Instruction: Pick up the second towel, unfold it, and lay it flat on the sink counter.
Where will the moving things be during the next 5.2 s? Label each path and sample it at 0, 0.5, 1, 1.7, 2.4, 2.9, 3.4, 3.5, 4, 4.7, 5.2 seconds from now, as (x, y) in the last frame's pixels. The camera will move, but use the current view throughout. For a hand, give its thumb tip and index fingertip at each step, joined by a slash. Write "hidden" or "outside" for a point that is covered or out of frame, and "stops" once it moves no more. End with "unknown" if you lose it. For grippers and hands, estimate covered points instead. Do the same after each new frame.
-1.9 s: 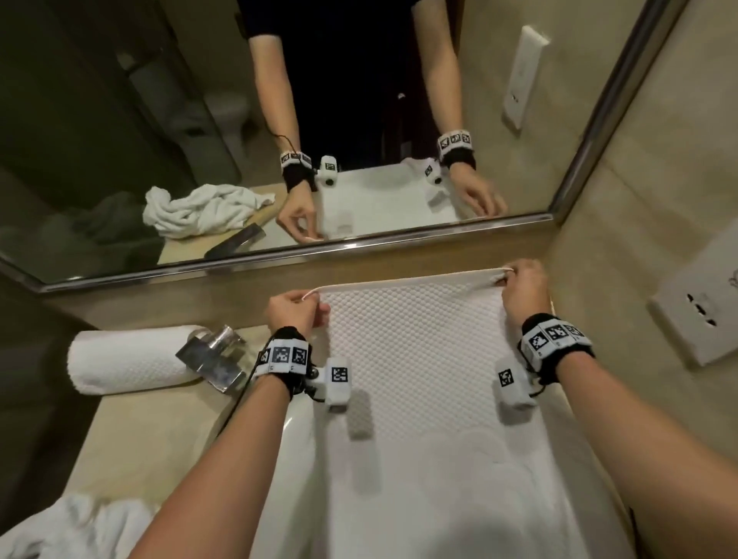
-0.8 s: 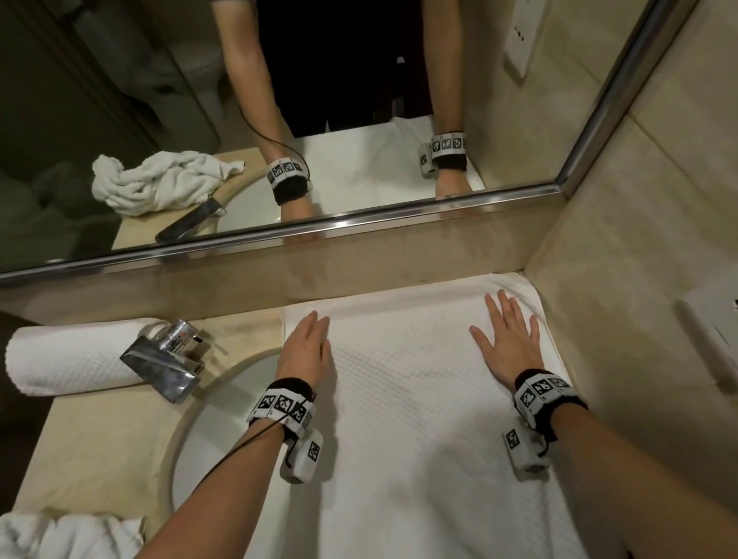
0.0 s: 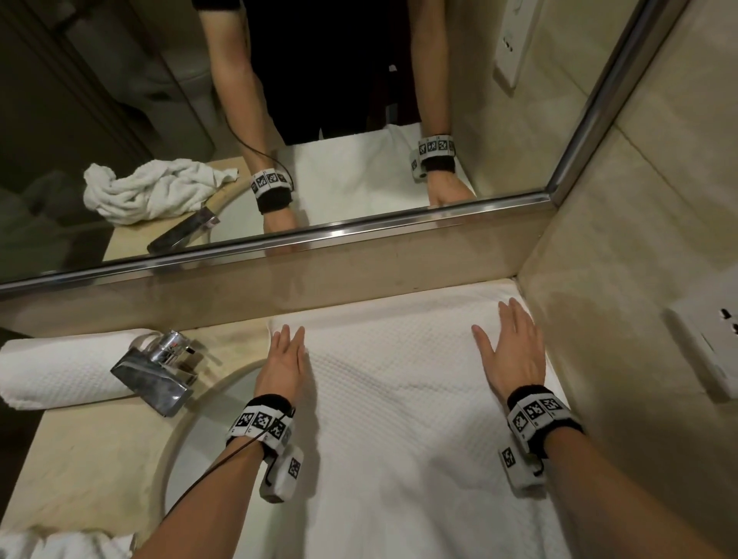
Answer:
white embossed towel: (415, 455) (413, 451) (418, 450) (424, 498) (424, 498) (429, 487) (426, 477) (427, 479) (431, 486) stops
left hand: (293, 355)/(296, 325) (305, 347)/(297, 327) (306, 348)/(298, 327) (300, 401)/(292, 380) outside outside outside outside outside outside outside
right hand: (478, 328)/(504, 307) (472, 326)/(503, 301) (475, 322)/(502, 294) (484, 401)/(511, 371) outside outside outside outside outside outside outside

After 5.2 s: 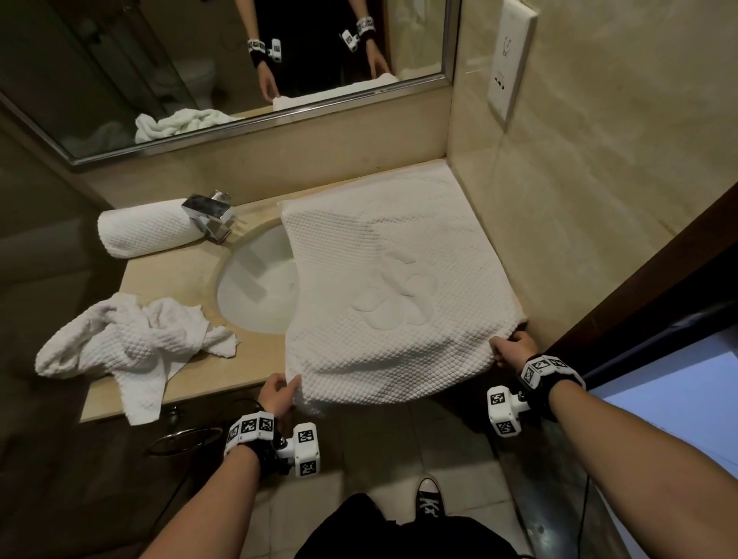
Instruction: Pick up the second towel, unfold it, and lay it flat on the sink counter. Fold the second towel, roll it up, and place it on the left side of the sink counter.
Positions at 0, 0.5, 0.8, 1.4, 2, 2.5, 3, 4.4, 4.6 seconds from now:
white embossed towel: (394, 290) (394, 291) (394, 290) (395, 293) (393, 292) (397, 283) (407, 276) (440, 278) (422, 268)
left hand: (298, 378)/(293, 384) (292, 377)/(289, 384) (290, 376)/(287, 383) (286, 382)/(286, 392) (288, 345)/(275, 355) (313, 323)/(299, 328) (327, 286)/(314, 286) (416, 216)/(419, 222) (384, 213)/(386, 218)
right hand: (491, 345)/(498, 345) (495, 336)/(505, 338) (491, 331)/(504, 341) (488, 337)/(500, 334) (411, 290)/(413, 293) (333, 332)/(338, 331) (335, 305)/(334, 303) (481, 283)/(478, 275) (451, 257)/(453, 254)

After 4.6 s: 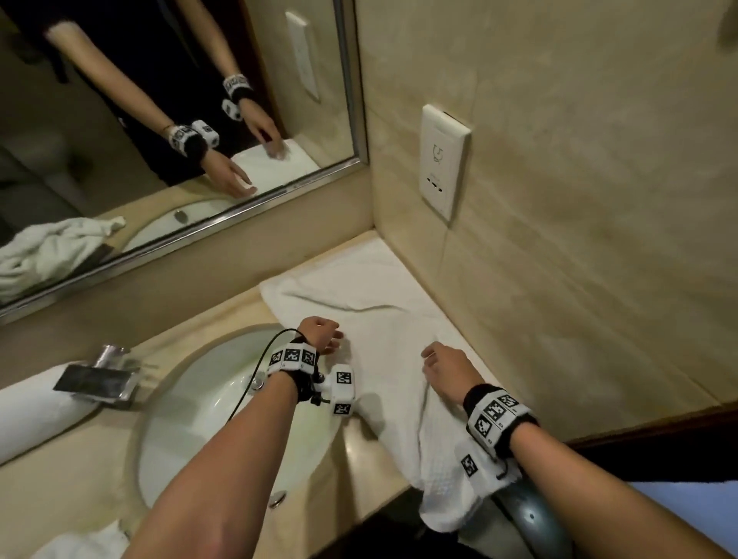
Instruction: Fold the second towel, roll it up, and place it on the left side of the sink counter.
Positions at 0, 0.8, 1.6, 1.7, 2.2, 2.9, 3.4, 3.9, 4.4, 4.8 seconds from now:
white embossed towel: (386, 357) (381, 353) (396, 345) (400, 345) (387, 349) (390, 364) (410, 388) (401, 383) (411, 408) (428, 433)
left hand: (335, 326)/(339, 330) (333, 304)/(339, 295) (381, 255)/(388, 245) (370, 267)/(370, 256) (319, 293)/(312, 304) (330, 313)/(328, 315) (374, 389)/(364, 354) (390, 450)/(376, 457) outside/(404, 529) (456, 538)/outside
right hand: (427, 366)/(425, 357) (416, 327)/(421, 325) (450, 330)/(447, 341) (445, 340)/(456, 339) (441, 354)/(464, 339) (456, 406)/(472, 400) (523, 455)/(530, 437) (484, 451)/(510, 423) (488, 506)/(480, 459) (507, 522)/(491, 503)

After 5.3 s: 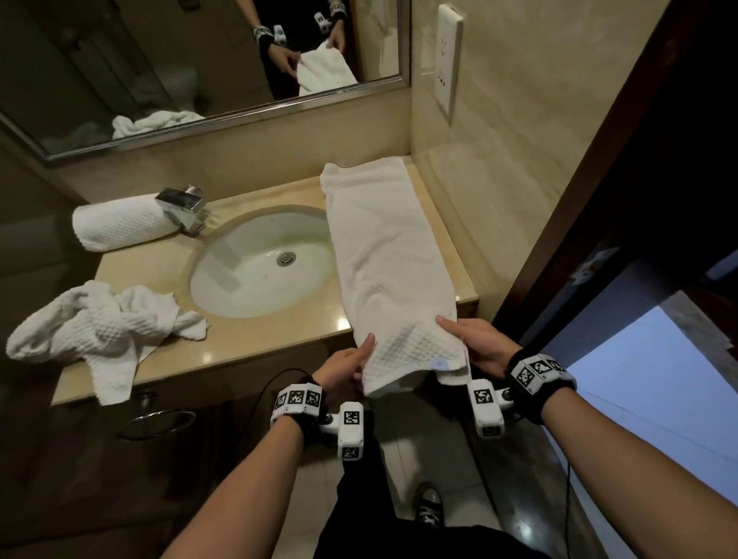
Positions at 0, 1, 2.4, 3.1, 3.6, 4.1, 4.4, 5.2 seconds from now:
left hand: (379, 334)/(369, 365) (325, 365)/(346, 355) (373, 345)/(364, 346) (376, 347)/(356, 346) (374, 346)/(362, 339) (369, 347)/(360, 341) (358, 344)/(351, 341) (354, 363)/(346, 361)
right hand: (436, 323)/(431, 332) (441, 321)/(449, 314) (440, 322)/(462, 311) (449, 318)/(454, 317) (448, 317)/(454, 313) (448, 314)/(452, 314) (457, 315)/(457, 311) (441, 325)/(445, 325)

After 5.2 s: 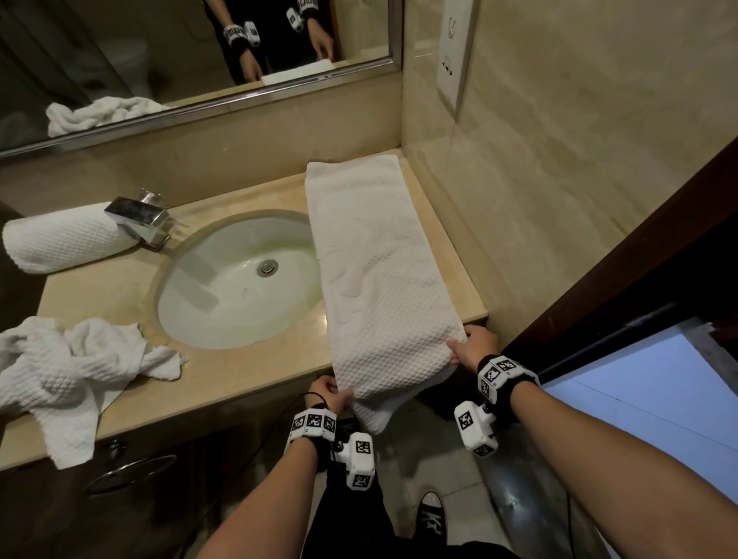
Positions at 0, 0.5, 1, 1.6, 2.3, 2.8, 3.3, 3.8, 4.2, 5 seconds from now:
white embossed towel: (378, 282) (378, 280) (373, 276) (376, 276) (379, 262) (379, 264) (376, 268) (375, 275) (375, 275) (378, 282)
left hand: (354, 394)/(345, 391) (339, 343)/(330, 351) (340, 242)/(338, 230) (323, 185)/(315, 175) (302, 177)/(308, 161) (304, 177)/(311, 167) (316, 180)/(314, 171) (332, 231)/(329, 219) (345, 339)/(337, 315) (354, 378)/(342, 369)
right hand: (448, 346)/(452, 345) (428, 300)/(433, 296) (361, 250)/(370, 225) (374, 171)/(392, 161) (372, 156)/(377, 148) (388, 157)/(389, 152) (380, 178)/(387, 163) (404, 232)/(411, 219) (447, 335)/(444, 320) (434, 393)/(439, 353)

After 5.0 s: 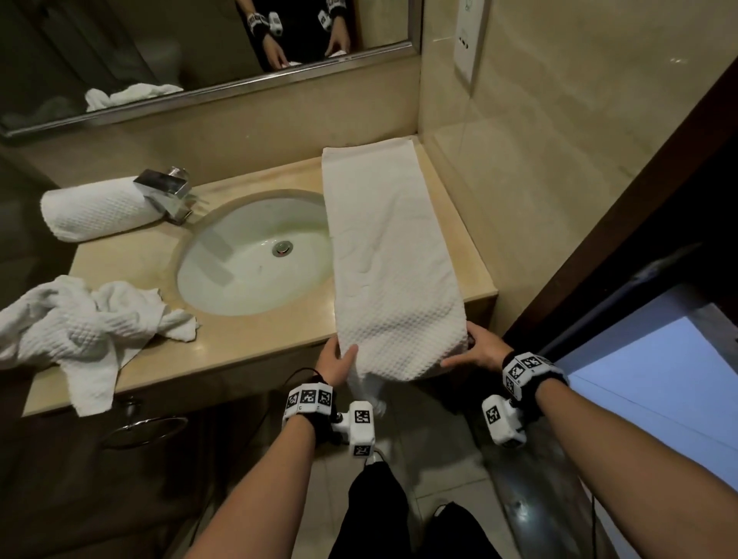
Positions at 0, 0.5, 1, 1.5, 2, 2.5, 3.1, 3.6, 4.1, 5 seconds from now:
white embossed towel: (390, 263) (392, 287) (391, 289) (391, 274) (389, 271) (388, 269) (389, 269) (388, 269) (393, 280) (392, 275)
left hand: (361, 346)/(351, 339) (375, 386)/(363, 388) (353, 424)/(335, 391) (423, 358)/(413, 340) (408, 341)/(407, 343) (410, 338)/(412, 328) (424, 344)/(420, 334) (390, 396)/(380, 363) (339, 421)/(340, 415) (353, 425)/(344, 410)
right hand: (440, 364)/(447, 329) (466, 401)/(458, 374) (458, 394)/(446, 372) (432, 352)/(427, 335) (412, 357)/(421, 350) (432, 326)/(441, 325) (429, 332)/(425, 320) (446, 308)/(449, 303) (521, 373)/(520, 370) (490, 390)/(485, 375)

